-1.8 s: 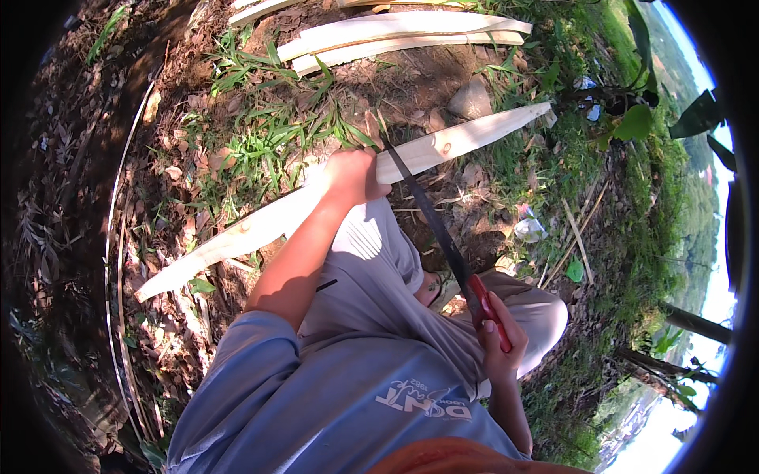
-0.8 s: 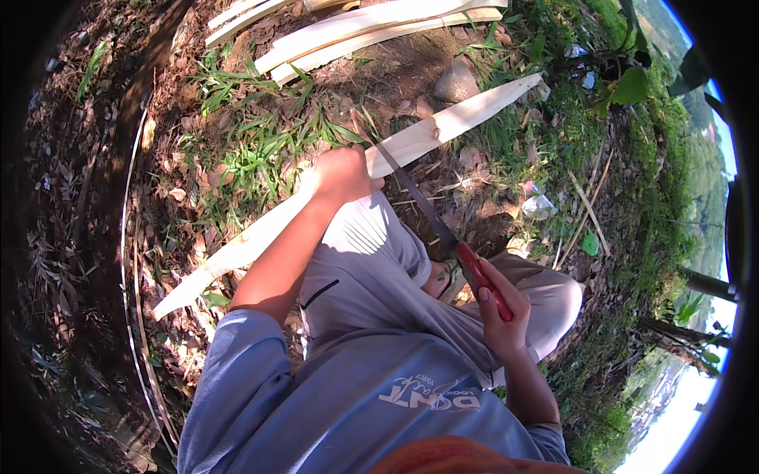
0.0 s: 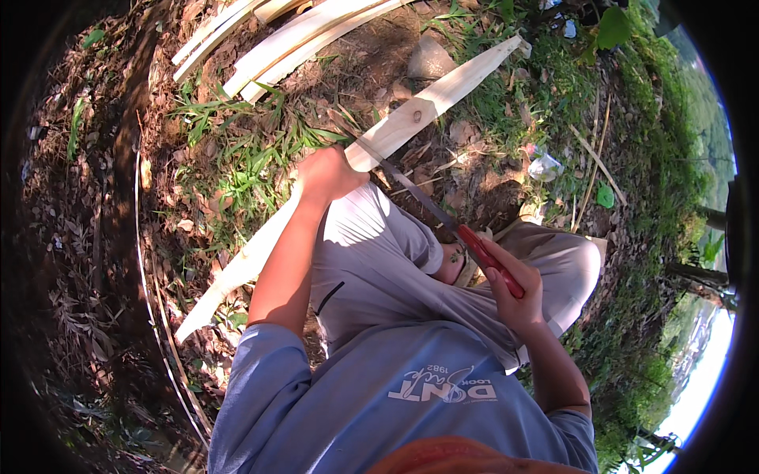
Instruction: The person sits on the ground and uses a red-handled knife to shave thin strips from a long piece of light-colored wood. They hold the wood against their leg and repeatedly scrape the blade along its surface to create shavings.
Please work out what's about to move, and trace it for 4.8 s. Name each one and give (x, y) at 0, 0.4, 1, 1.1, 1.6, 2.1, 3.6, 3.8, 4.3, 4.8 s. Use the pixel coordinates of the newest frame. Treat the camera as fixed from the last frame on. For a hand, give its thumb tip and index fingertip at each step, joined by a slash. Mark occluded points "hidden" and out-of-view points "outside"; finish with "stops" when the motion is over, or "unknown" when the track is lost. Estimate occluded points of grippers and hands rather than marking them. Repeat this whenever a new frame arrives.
red-handled hand saw: (436, 213) (450, 205) (407, 194) (390, 179) (435, 229) (405, 192) (396, 177) (431, 218) (388, 171) (463, 196)
long light-colored wooden slat: (336, 173) (336, 168) (334, 173) (334, 171) (335, 173) (337, 170) (335, 170) (334, 170) (336, 164) (334, 158)
left hand: (360, 177)/(339, 166) (358, 175)/(337, 164) (359, 178)/(336, 164) (359, 179)/(336, 165) (360, 178)/(338, 166) (359, 176)/(339, 167) (359, 175)/(339, 164) (361, 176)/(341, 166) (363, 172)/(340, 164) (346, 153)/(329, 156)
right hand: (487, 272)/(485, 243) (497, 263)/(500, 232) (437, 245)/(438, 214) (424, 229)/(424, 199) (481, 288)/(483, 258) (440, 241)/(441, 212) (436, 220)/(435, 194) (475, 271)/(476, 243) (426, 216)/(427, 189) (489, 265)/(498, 236)

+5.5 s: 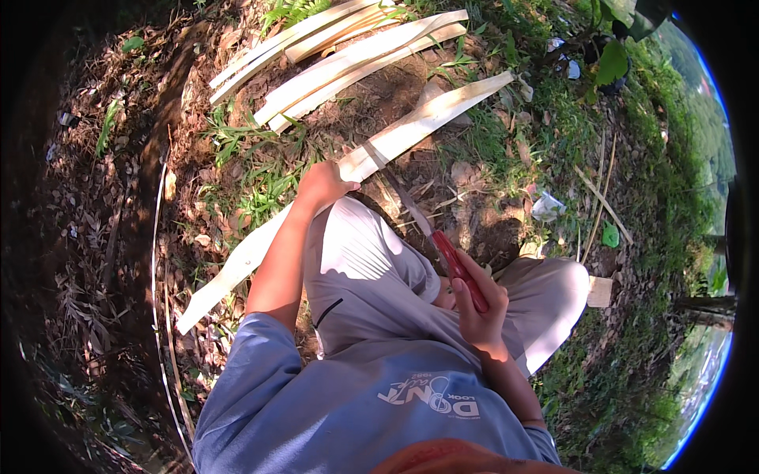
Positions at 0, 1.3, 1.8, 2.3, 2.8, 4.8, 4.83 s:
red-handled hand saw: (425, 224) (405, 195) (384, 179) (426, 222) (385, 176) (393, 176) (392, 175)
long light-colored wooden slat: (334, 181) (343, 202) (344, 203) (346, 206) (344, 202) stops
left hand: (357, 189)/(333, 183) (369, 199)/(349, 188) stops
right hand: (455, 281)/(462, 251) (449, 226)/(446, 208) (428, 208)/(424, 190) (467, 258)/(466, 238) (429, 206)/(425, 191) (453, 194)/(438, 189) (453, 191)/(439, 186)

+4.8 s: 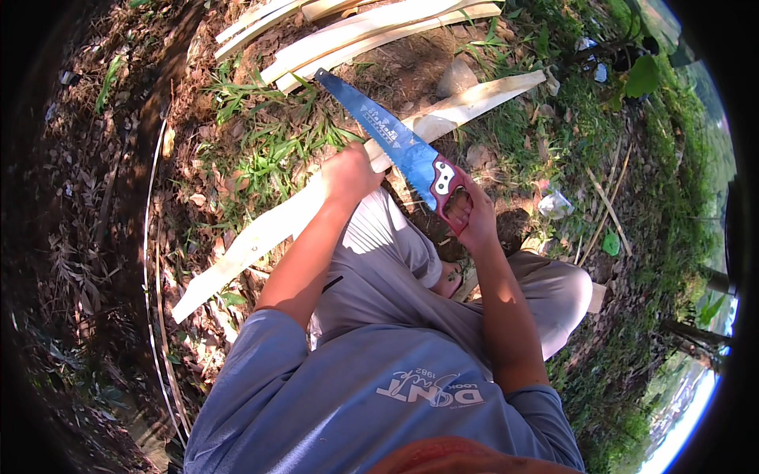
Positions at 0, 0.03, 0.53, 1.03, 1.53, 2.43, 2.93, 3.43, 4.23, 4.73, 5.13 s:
red-handled hand saw: (406, 152) (405, 151) (428, 138) (454, 126) stops
left hand: (378, 174)/(354, 157) (378, 174)/(354, 157) (379, 174)/(353, 157) (382, 172)/(350, 152) (358, 131)/(362, 136) (357, 137)/(355, 141) (347, 133)/(345, 138) (338, 131)/(335, 139) (320, 128)/(323, 138) (305, 127)/(311, 130) (286, 138)/(291, 136)
right hand: (468, 179)/(452, 171) (469, 177)/(453, 169) (484, 165)/(472, 152) (475, 171)/(477, 143) (471, 169)/(470, 143) (474, 168)/(471, 144) (472, 168)/(471, 141) (474, 166)/(472, 142) (478, 163)/(475, 142) (481, 161)/(479, 139) (477, 165)/(473, 143)

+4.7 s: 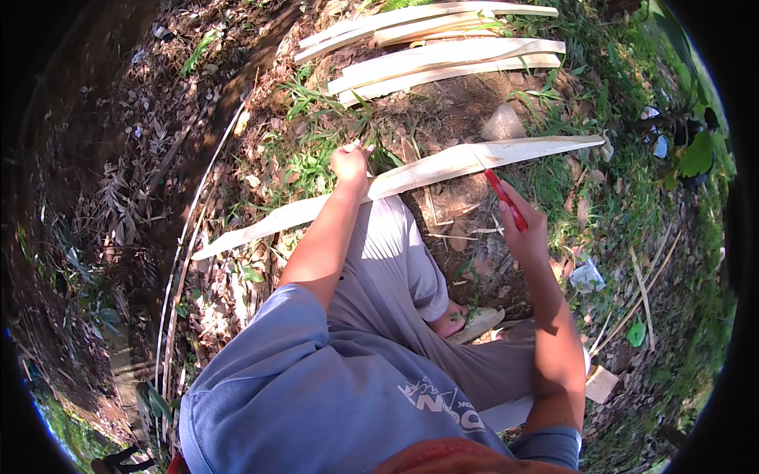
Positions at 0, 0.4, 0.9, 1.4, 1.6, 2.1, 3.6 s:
left hand: (356, 141)/(361, 144) (337, 146)/(343, 145) (263, 149)/(265, 157) (315, 152)/(311, 151) (352, 156)/(342, 155) (377, 182)/(396, 169) (400, 168)/(396, 173)

